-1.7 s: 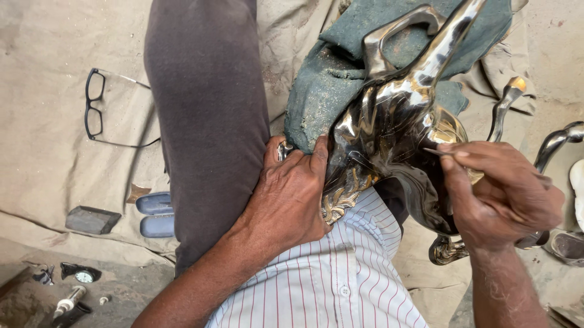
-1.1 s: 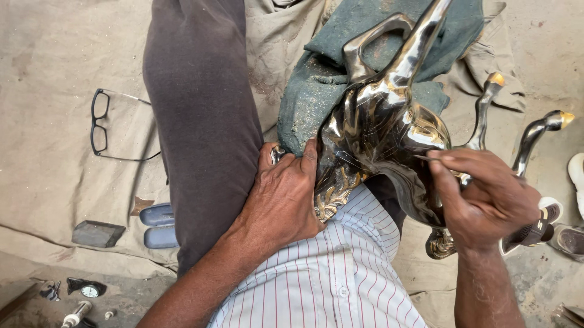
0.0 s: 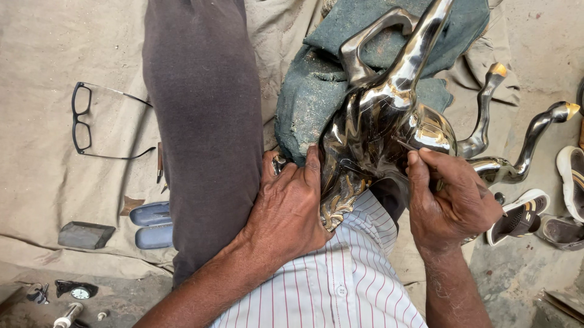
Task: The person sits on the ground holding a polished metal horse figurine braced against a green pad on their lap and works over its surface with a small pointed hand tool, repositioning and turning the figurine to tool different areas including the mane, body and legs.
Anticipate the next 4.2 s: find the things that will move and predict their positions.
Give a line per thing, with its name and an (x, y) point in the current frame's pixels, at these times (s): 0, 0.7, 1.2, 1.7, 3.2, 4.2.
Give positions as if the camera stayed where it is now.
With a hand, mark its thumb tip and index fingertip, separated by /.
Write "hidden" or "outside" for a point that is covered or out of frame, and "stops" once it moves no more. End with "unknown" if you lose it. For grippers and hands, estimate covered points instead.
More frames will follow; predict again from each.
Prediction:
small pointed engraving tool: (427, 157) (422, 167) (434, 161) (431, 149) (439, 146) (428, 157)
left hand: (319, 227)/(308, 150) (311, 218)/(309, 148) (323, 228)/(308, 148) (320, 223)/(309, 149) (311, 217)/(308, 148) (308, 219)/(306, 145)
right hand: (416, 153)/(425, 153) (406, 159)/(418, 159) (421, 157)/(425, 158) (403, 139)/(411, 141) (410, 135)/(417, 136) (412, 151)/(420, 152)

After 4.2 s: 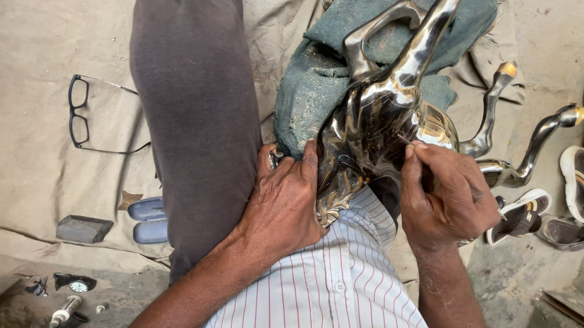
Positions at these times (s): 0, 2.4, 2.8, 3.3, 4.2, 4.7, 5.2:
polished metal horse figurine: (403, 137) (407, 147) (408, 147) (401, 145) (428, 120) (498, 190) (411, 151)
small pointed engraving tool: (429, 157) hidden (564, 261) hidden hidden hidden hidden
left hand: (306, 217)/(305, 142) (317, 220)/(305, 136) (303, 215)/(298, 129) (320, 225)/(299, 140) (323, 227)/(321, 179) (318, 257)/(359, 259) (294, 204)/(314, 190)
right hand: (413, 150)/(422, 152) (510, 252)/(535, 269) (520, 241)/(546, 259) (513, 211)/(477, 177) outside outside outside

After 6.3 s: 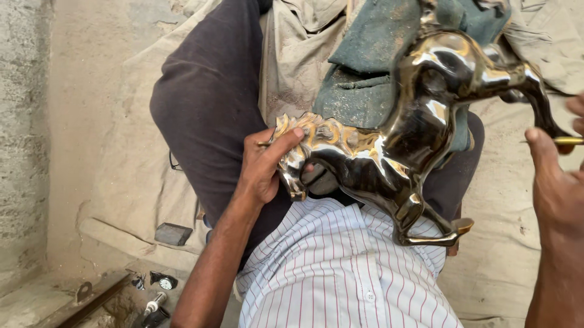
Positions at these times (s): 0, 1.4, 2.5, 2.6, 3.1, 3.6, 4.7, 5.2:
polished metal horse figurine: (422, 128) (439, 108) (469, 114) (470, 111) (466, 105) (466, 109) (464, 101) (460, 101)
small pointed engraving tool: (566, 140) (566, 125) (480, 159) (477, 153) (475, 149) (476, 152) (475, 157) (485, 138)
left hand: (297, 132)/(308, 135) (345, 187)/(413, 211) (422, 260)/(443, 236) (424, 261)/(444, 241) (418, 254)/(434, 236) (416, 253)/(436, 233) (411, 248)/(428, 232) (399, 239)/(424, 228)
right hand: (538, 133)/(564, 113) (550, 120)/(563, 117) (467, 154)/(483, 150) (466, 147)/(481, 145) (465, 145)/(479, 138) (461, 148)/(475, 140) (464, 155)/(478, 148) (454, 152)/(461, 140)

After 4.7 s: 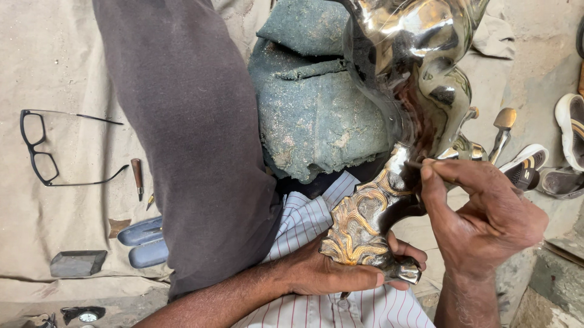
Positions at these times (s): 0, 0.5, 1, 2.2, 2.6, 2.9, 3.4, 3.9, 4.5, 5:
polished metal horse figurine: (431, 100) (427, 101) (430, 99) (431, 99) (432, 99) (434, 99) (433, 101) (415, 104) stops
small pointed engraving tool: (443, 172) (455, 152) (451, 142) (463, 154) (457, 147) (465, 151) (472, 169) (526, 136) (482, 211) (483, 201)
left hand: (381, 280)/(394, 255) (366, 268)/(388, 246) (364, 269)/(383, 244) (364, 271)/(384, 243) (366, 272)/(383, 245) (369, 274)/(384, 246) (367, 273)/(382, 245) (367, 271)/(350, 229) (404, 279)/(422, 235) (410, 281)/(419, 252)
right hand: (429, 168)/(446, 162) (419, 164)/(428, 153) (417, 165)/(417, 148) (429, 166)/(440, 154) (424, 163)/(430, 146) (429, 167)/(434, 156) (441, 183)/(447, 179) (532, 138)/(536, 141) (468, 201)/(486, 200) (460, 192)/(478, 194)

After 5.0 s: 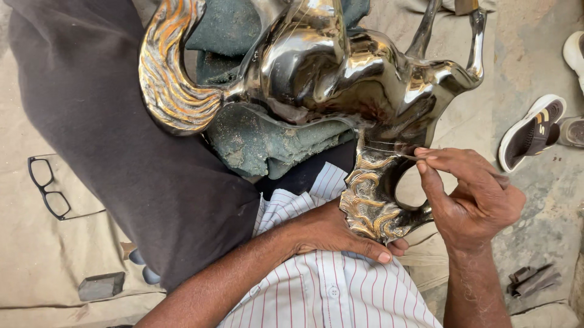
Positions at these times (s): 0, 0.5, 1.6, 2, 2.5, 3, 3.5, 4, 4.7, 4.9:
small pointed engraving tool: (443, 164) (446, 175) (428, 182) (424, 184) (422, 195) (426, 206) (459, 153) (456, 144) (445, 178) (442, 180)
left hand: (387, 259)/(398, 229) (387, 256)/(399, 223) (388, 256)/(393, 207) (389, 256)/(399, 211) (387, 255)/(397, 211) (386, 254)/(397, 214) (383, 253)/(396, 205) (383, 252)/(396, 207) (387, 253)/(398, 208) (388, 253)/(400, 215)
right hand: (420, 160)/(434, 158) (420, 162)/(433, 159) (417, 174)/(429, 173) (413, 178)/(425, 177) (403, 184)/(412, 182) (401, 200)/(412, 195) (418, 153)/(433, 147) (415, 147)/(425, 141) (432, 172)/(445, 170) (425, 170)/(439, 168)

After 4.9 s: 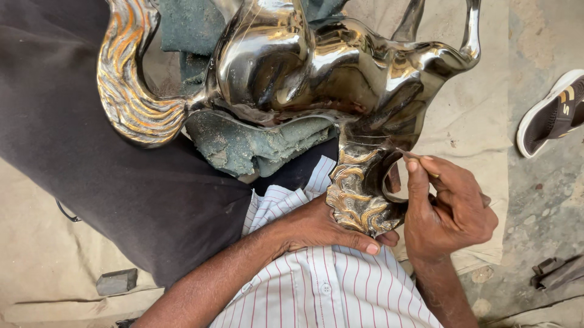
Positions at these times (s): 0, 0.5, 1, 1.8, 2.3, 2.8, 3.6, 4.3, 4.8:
polished metal horse figurine: (345, 73) (350, 73) (349, 74) (351, 73) (349, 71) (344, 72) (319, 74) (321, 69) (323, 68)
small pointed engraving tool: (433, 173) (431, 168) (429, 184) (419, 185) (421, 192) (416, 197) (290, 175) (293, 187) (297, 190)
left hand: (377, 251)/(393, 211) (380, 254)/(393, 217) (379, 254)/(394, 219) (377, 247)/(392, 205) (376, 247)/(391, 208) (368, 248)/(384, 207) (235, 178)/(253, 174) stops
right hand: (416, 163)/(429, 160) (415, 161)/(425, 163) (414, 170)/(424, 171) (400, 176)/(408, 176) (392, 184)/(403, 181) (391, 189)/(401, 188) (271, 188)/(266, 182) (275, 197)/(266, 197) (275, 186)/(266, 190)

